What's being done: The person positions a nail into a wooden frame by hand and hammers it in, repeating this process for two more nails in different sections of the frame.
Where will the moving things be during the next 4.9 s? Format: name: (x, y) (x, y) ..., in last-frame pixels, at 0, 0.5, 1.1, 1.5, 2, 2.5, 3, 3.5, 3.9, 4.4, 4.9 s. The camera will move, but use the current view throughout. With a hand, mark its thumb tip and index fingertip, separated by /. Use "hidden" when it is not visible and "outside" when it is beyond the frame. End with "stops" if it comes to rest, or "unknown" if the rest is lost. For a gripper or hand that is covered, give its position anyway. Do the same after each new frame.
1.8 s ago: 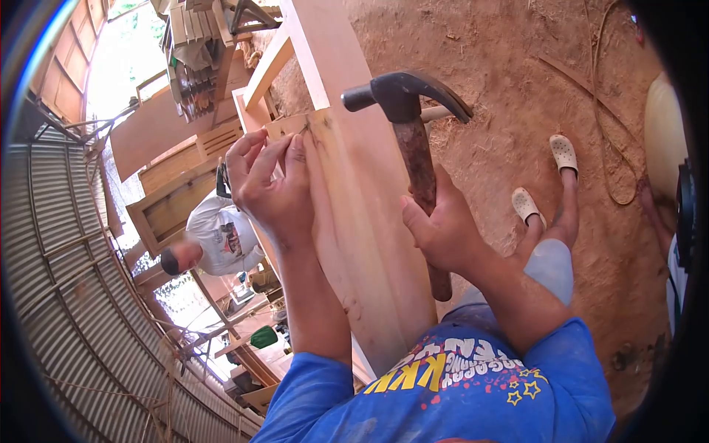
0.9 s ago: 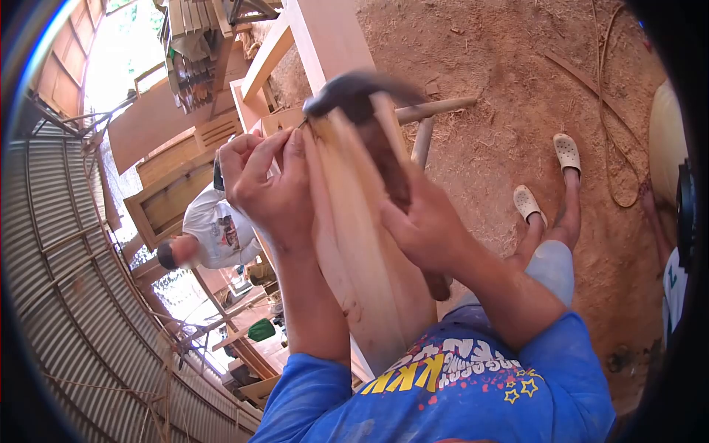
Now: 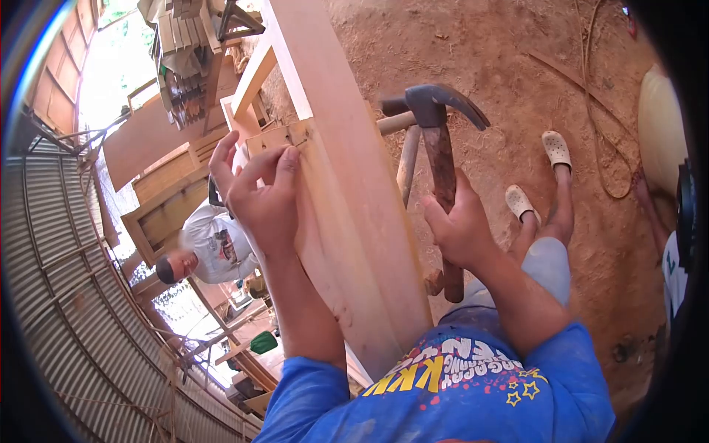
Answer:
claw hammer with wooden handle: (441, 164) (412, 163) (377, 167) (377, 167) (459, 175) (597, 192) (598, 245) (563, 296) (609, 303) (624, 334) (599, 335)
thin metal nail: (300, 144) (305, 137) (306, 136) (305, 136) (264, 136) (239, 275) (318, 367) (360, 404) hidden hidden hidden
left hand: (286, 150)/(275, 146) (298, 143)/(285, 139) (298, 143)/(286, 140) (297, 144)/(287, 140) (256, 143)/(250, 146) (222, 272)/(230, 270) (340, 376)/(333, 368) (353, 402)/(353, 400) (359, 393)/(359, 391) (360, 362)/(358, 360) (369, 400)/(370, 397)
right hand: (429, 200)/(435, 190) (399, 207)/(408, 190) (374, 201)/(386, 186) (384, 195)/(389, 181) (445, 204)/(452, 192) (597, 210)/(603, 206) (597, 256)/(600, 260) (568, 314)/(576, 302) (602, 319)/(611, 307) (623, 340)/(625, 331) (595, 340)/(599, 338)

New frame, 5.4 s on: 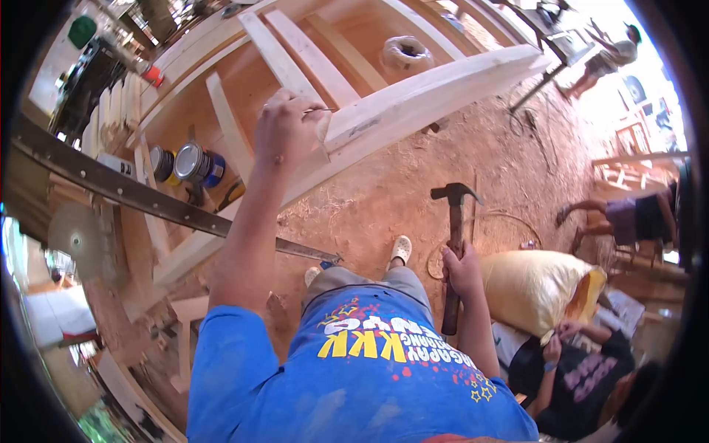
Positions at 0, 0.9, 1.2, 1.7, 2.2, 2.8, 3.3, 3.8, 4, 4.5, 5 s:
claw hammer with wooden handle: (456, 238) (423, 101) (425, 58) (443, 82) (513, 132) (541, 93) (527, 60) (538, 34) (516, 68) (521, 83) (520, 89)
thin metal nail: (326, 111) (348, 107) (348, 106) (334, 95) (437, 74) (468, 59) (467, 59) (467, 58) (467, 58) (461, 52) (482, 78)
left hand: (319, 111)/(316, 103) (342, 110)/(338, 107) (341, 110)/(340, 109) (329, 97)/(327, 94) (429, 78)/(427, 75) (465, 61)/(459, 58) (464, 61)/(458, 60) (465, 61)/(459, 60) (463, 58)/(458, 61) (455, 52)/(448, 53) (477, 77)/(473, 72)
right hand: (445, 250)/(448, 248) (429, 133)/(433, 122) (424, 104)/(431, 89) (436, 115)/(446, 112) (508, 149)/(510, 150) (545, 111)/(544, 112) (533, 79)/(535, 80) (534, 58)/(534, 57) (521, 80)/(526, 80) (521, 94)/(526, 96) (517, 100)/(519, 103)

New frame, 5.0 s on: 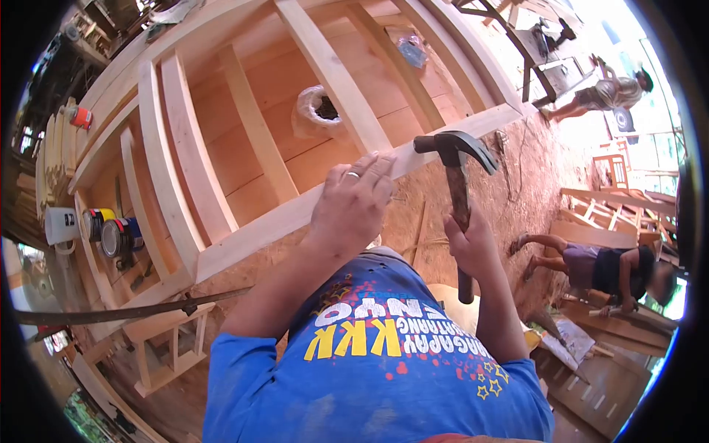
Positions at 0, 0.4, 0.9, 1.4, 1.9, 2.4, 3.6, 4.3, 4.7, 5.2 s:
claw hammer with wooden handle: (460, 199) (508, 199) (550, 163) (541, 134) (547, 128) (544, 104) outside outside outside outside
thin metal nail: (395, 199) (449, 148) (500, 109) (499, 109) (500, 110) outside outside stops
left hand: (389, 197)/(385, 188) (436, 148)/(432, 146) (496, 108)/(491, 107) (497, 109)/(493, 106) (496, 110)/(491, 108) outside outside stops
right hand: (448, 219)/(453, 219) (494, 213)/(494, 215) (546, 178)/(544, 179) (546, 149)/(551, 148) (550, 143)/(552, 141) (542, 117)/(543, 122) outside outside outside outside

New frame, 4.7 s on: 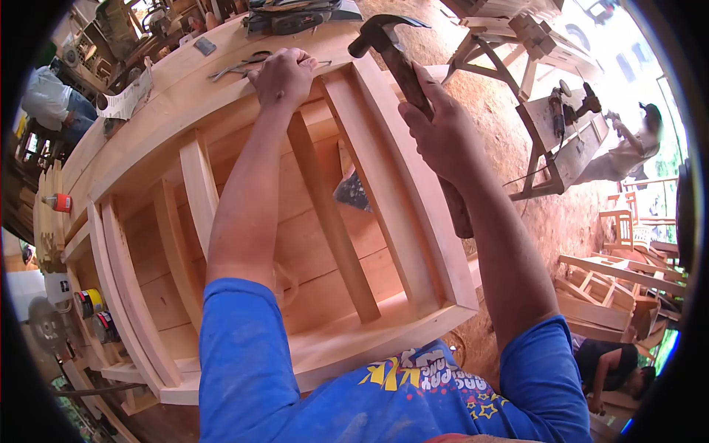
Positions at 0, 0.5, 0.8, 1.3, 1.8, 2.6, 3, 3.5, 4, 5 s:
claw hammer with wooden handle: (414, 94) (380, 83) (418, 72) (431, 96) (516, 199) (204, 188) (182, 147) (195, 146) (197, 139) (79, 216)
thin metal nail: (323, 63) (322, 64) (323, 65) (318, 48) (182, 155) (175, 129) (176, 128) (175, 129) (100, 124) (99, 193)
left hand: (310, 60)/(305, 63) (313, 61)/(304, 62) (311, 61)/(306, 63) (306, 48)/(299, 54) (175, 162)/(173, 161) (164, 130)/(164, 129) (166, 131)/(165, 134) (163, 127)/(164, 129) (93, 132)/(97, 132) (92, 196)/(91, 192)
right hand: (405, 106)/(417, 68) (374, 91)/(380, 56) (382, 43)/(401, 7) (416, 108)/(429, 75) (505, 218)/(517, 162) (194, 218)/(209, 156) (183, 168)/(183, 124) (194, 162)/(194, 115) (200, 163)/(197, 118) (81, 234)/(74, 197)

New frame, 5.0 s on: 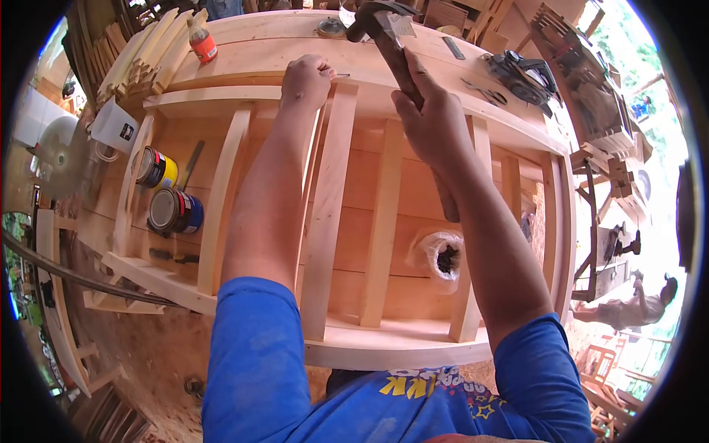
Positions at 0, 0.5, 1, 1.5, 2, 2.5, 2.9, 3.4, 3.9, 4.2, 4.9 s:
claw hammer with wooden handle: (408, 83) (418, 66) (400, 73) (458, 147) (533, 314) (529, 331) (527, 333) (460, 402) outside outside (273, 366)
thin metal nail: (341, 75) (342, 75) (342, 76) (334, 53) (308, 138) (281, 270) (286, 389) (269, 348) (260, 352) (234, 357) (243, 340)
left hand: (331, 70)/(326, 65) (331, 69)/(326, 71) (331, 72)/(326, 72) (321, 53)/(314, 53) (333, 72)/(325, 72) (263, 279)/(265, 271) (273, 393)/(275, 390) (260, 353)/(262, 334) (258, 358)/(263, 358) (232, 362)/(239, 362) (241, 350)/(245, 346)
right hand: (398, 100)/(408, 61) (403, 69)/(428, 19) (402, 88)/(402, 50) (449, 160)/(449, 134) (518, 326)/(521, 321) (523, 331)/(520, 332) (524, 328)/(520, 331) (451, 397)/(453, 400) (395, 441)/outside (388, 439)/(399, 440) (285, 378)/(256, 344)

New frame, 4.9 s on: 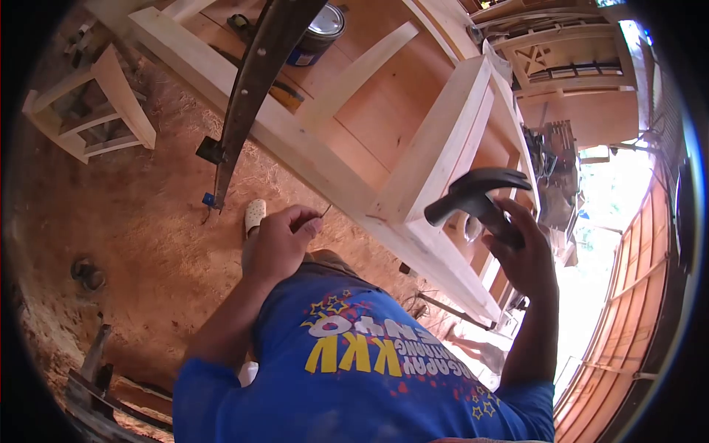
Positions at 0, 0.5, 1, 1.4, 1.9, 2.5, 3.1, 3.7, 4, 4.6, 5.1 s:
claw hammer with wooden handle: (498, 224) (417, 147) (398, 153) (400, 156) (393, 154) (366, 97) (388, 49) (397, 159) (392, 105) (399, 129) (412, 140)
thin metal nail: (326, 212) (360, 209) (368, 209) (367, 211) (367, 211) (368, 210) (369, 212) (368, 215) (357, 206) (391, 221) (390, 221)
left hand: (318, 224)/(316, 222) (356, 217)/(350, 218) (363, 219)/(360, 220) (361, 222)/(360, 222) (361, 221)/(358, 223) (362, 222)/(359, 225) (362, 224)/(360, 227) (361, 224)/(359, 227) (354, 221)/(352, 224) (380, 235)/(380, 236) (380, 234)/(381, 238)
right hand: (487, 242)/(496, 201) (432, 161)/(401, 133) (412, 162)/(379, 143) (412, 162)/(379, 149) (408, 155)/(371, 141) (385, 118)/(355, 91) (398, 80)/(378, 45) (403, 147)/(371, 133) (408, 124)/(372, 95) (419, 146)/(375, 125) (424, 142)/(386, 125)

